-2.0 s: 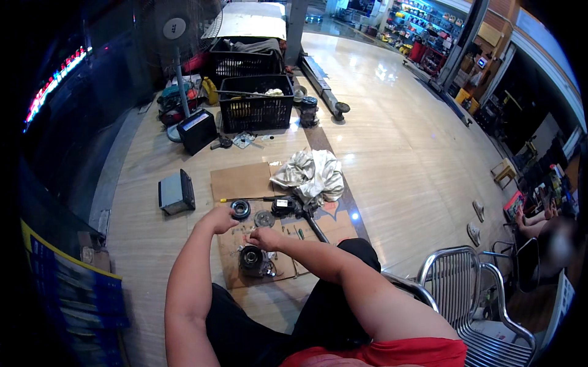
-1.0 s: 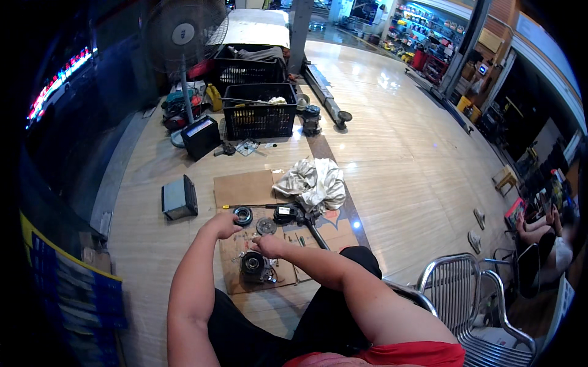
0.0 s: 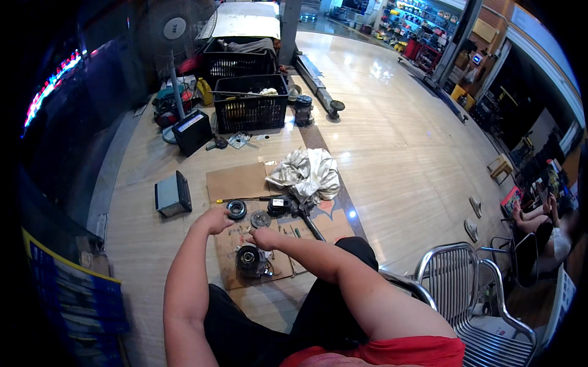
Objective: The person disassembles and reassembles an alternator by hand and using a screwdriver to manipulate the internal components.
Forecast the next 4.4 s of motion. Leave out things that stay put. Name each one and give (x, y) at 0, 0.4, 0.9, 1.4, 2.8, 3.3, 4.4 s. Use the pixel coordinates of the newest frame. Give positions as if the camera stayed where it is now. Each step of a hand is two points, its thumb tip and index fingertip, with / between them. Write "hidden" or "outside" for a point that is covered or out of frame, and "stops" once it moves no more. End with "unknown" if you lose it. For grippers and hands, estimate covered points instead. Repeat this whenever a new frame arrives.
right hand: (246, 239)/(255, 238) (247, 241)/(253, 236) (249, 243)/(250, 238) (252, 245)/(246, 237) (250, 235)/(251, 236) (248, 235)/(249, 236) (253, 240)/(250, 226)

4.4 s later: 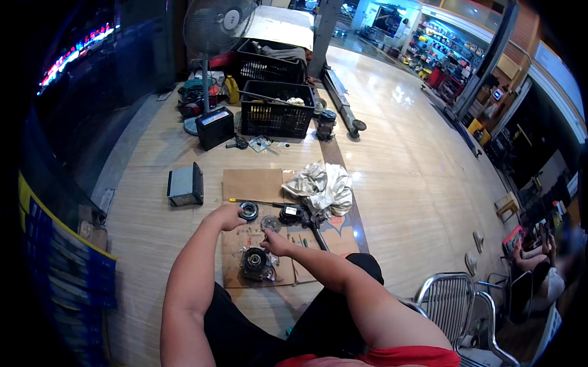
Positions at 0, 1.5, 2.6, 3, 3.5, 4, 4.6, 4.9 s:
right hand: (262, 243)/(262, 229) (261, 241)/(262, 227) (258, 242)/(260, 241) stops

